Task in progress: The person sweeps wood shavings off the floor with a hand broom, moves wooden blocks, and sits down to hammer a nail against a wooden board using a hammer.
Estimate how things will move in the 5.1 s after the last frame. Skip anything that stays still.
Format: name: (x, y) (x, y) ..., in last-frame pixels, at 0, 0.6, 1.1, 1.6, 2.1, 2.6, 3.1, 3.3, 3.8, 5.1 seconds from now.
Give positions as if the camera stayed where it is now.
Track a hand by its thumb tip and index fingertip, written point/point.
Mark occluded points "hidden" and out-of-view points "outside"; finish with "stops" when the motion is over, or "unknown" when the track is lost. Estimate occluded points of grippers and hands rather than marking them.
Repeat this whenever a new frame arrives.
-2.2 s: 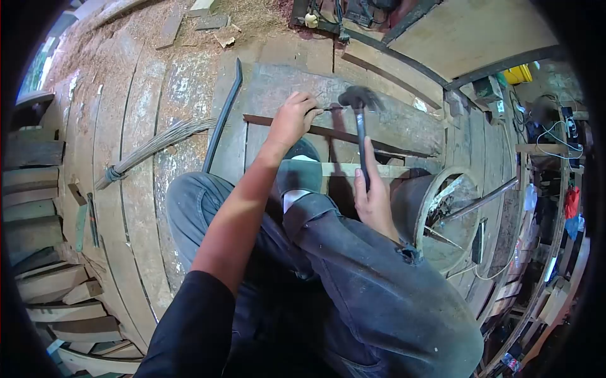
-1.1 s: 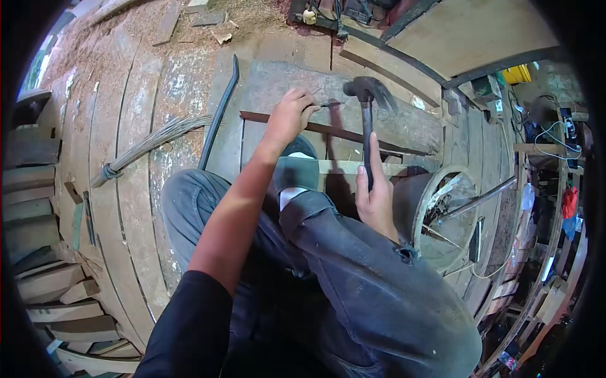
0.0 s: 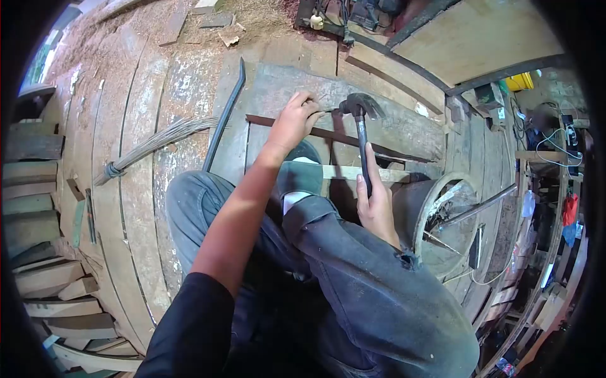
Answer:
black claw hammer: (362, 135) (360, 128) (355, 126) (360, 128) (363, 126) (359, 128) (361, 128) (373, 124) (355, 129) (365, 123)

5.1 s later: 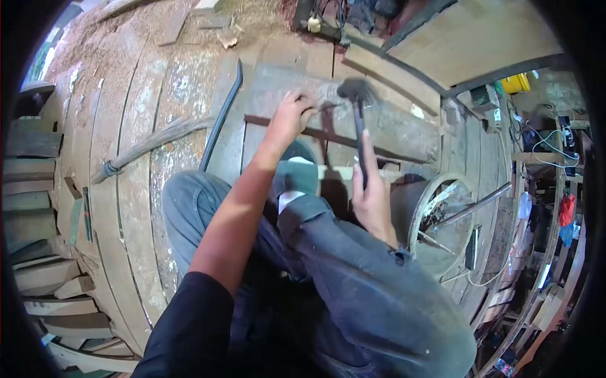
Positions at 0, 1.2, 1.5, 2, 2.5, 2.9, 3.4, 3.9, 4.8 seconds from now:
black claw hammer: (359, 123) (352, 130) (349, 129) (372, 127) (371, 149) (368, 152) (370, 154) (369, 155) (359, 138)
right hand: (357, 168)/(368, 132) (356, 164)/(366, 129) (356, 166)/(368, 131) (366, 167)/(382, 134) (365, 183)/(377, 160) (354, 187)/(360, 173) (355, 187)/(356, 176) (355, 187)/(355, 177) (358, 181)/(369, 155)

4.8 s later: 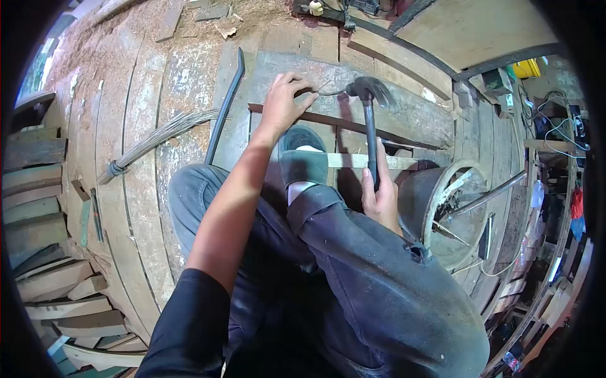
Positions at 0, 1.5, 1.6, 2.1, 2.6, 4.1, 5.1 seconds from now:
black claw hammer: (369, 125) (374, 135) (374, 135) (375, 135) (375, 135) (386, 114) (392, 109)
left hand: (315, 97)/(313, 88) (315, 102)/(314, 94) (313, 102)/(314, 93) (319, 73)/(317, 65) (321, 105)/(321, 98) stops
right hand: (369, 170)/(380, 142) (371, 174)/(380, 150) (372, 175)/(381, 152) (372, 175)/(383, 154) (372, 175)/(383, 153) (387, 170)/(396, 135) (387, 165)/(399, 131)

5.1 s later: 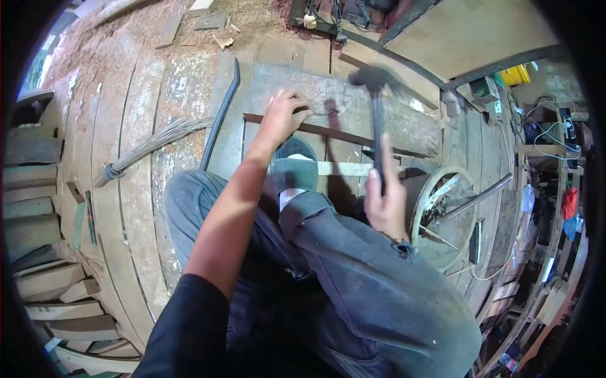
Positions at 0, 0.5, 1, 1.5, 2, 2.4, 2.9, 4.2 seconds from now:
black claw hammer: (378, 118) (354, 132) (381, 124) (376, 119) (359, 129) (352, 130) (357, 135) (348, 129)
right hand: (373, 171)/(384, 138) (362, 174)/(369, 141) (379, 175)/(387, 144) (372, 176)/(382, 141) (366, 177)/(374, 144) (361, 174)/(369, 141) (362, 180)/(367, 151) (358, 170)/(364, 139)

